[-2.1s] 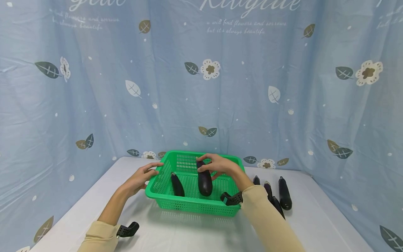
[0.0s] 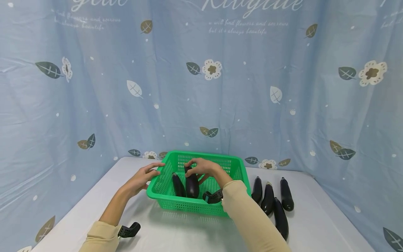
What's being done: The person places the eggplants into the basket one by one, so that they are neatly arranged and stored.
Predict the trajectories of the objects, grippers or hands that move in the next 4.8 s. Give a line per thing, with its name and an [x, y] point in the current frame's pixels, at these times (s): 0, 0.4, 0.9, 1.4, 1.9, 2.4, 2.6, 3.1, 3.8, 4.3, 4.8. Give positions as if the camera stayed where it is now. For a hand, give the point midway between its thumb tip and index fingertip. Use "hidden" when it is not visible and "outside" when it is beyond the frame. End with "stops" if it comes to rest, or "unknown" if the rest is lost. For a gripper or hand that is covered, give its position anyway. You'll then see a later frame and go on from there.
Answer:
right hand: [183, 172] [184, 174] [184, 178] [183, 181] [182, 182] [183, 183] [184, 184] [185, 185] [189, 184] [193, 178] [200, 176]

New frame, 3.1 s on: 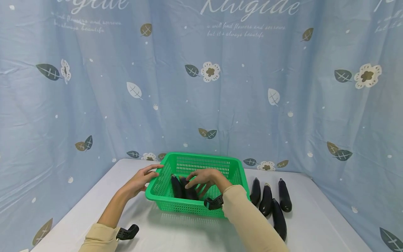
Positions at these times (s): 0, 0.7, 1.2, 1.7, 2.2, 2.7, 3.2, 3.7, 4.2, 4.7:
right hand: [184, 186] [188, 185] [192, 179] [198, 177] [207, 174] [220, 173] [230, 175] [242, 176] [249, 178] [254, 182]

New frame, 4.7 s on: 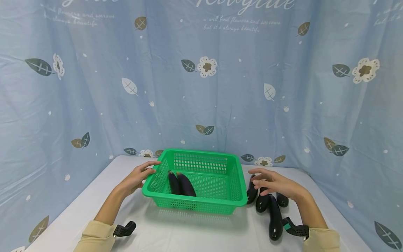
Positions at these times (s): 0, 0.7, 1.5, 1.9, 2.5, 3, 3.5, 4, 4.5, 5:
right hand: [252, 179] [259, 179] [269, 179] [275, 179] [281, 182] [280, 186] [279, 188] [278, 189] [282, 188] [283, 186]

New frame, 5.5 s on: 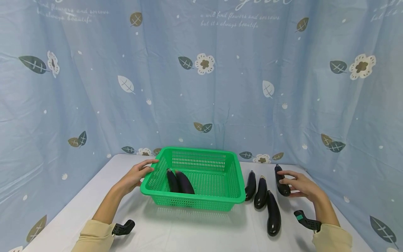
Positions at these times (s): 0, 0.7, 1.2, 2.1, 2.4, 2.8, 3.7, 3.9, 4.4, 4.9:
slender dark purple eggplant: [282, 181] [279, 177] [276, 175] [267, 174] [264, 174] [261, 172] [257, 171] [255, 170] [250, 168] [245, 166]
right hand: [281, 179] [277, 174] [274, 174] [264, 172] [260, 173] [257, 172] [252, 170] [251, 169] [246, 167] [240, 166]

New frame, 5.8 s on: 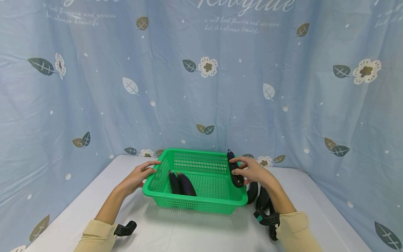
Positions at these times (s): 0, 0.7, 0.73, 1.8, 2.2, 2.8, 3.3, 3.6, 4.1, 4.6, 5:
slender dark purple eggplant: [236, 169] [227, 171] [227, 171] [218, 171] [213, 173] [207, 176] [205, 177] [205, 178] [202, 180] [200, 183] [198, 185]
right hand: [230, 167] [222, 169] [221, 169] [212, 169] [207, 171] [201, 175] [199, 175] [198, 177] [195, 179] [194, 182] [192, 184]

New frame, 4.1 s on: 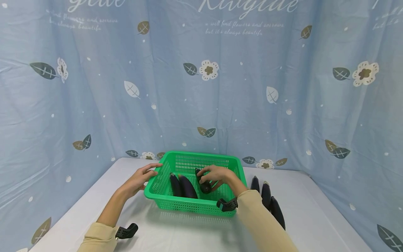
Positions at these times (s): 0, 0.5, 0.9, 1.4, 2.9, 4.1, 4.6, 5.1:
right hand: [197, 181] [195, 184] [193, 187] [193, 187] [193, 189] [196, 191] [198, 192] [203, 191]

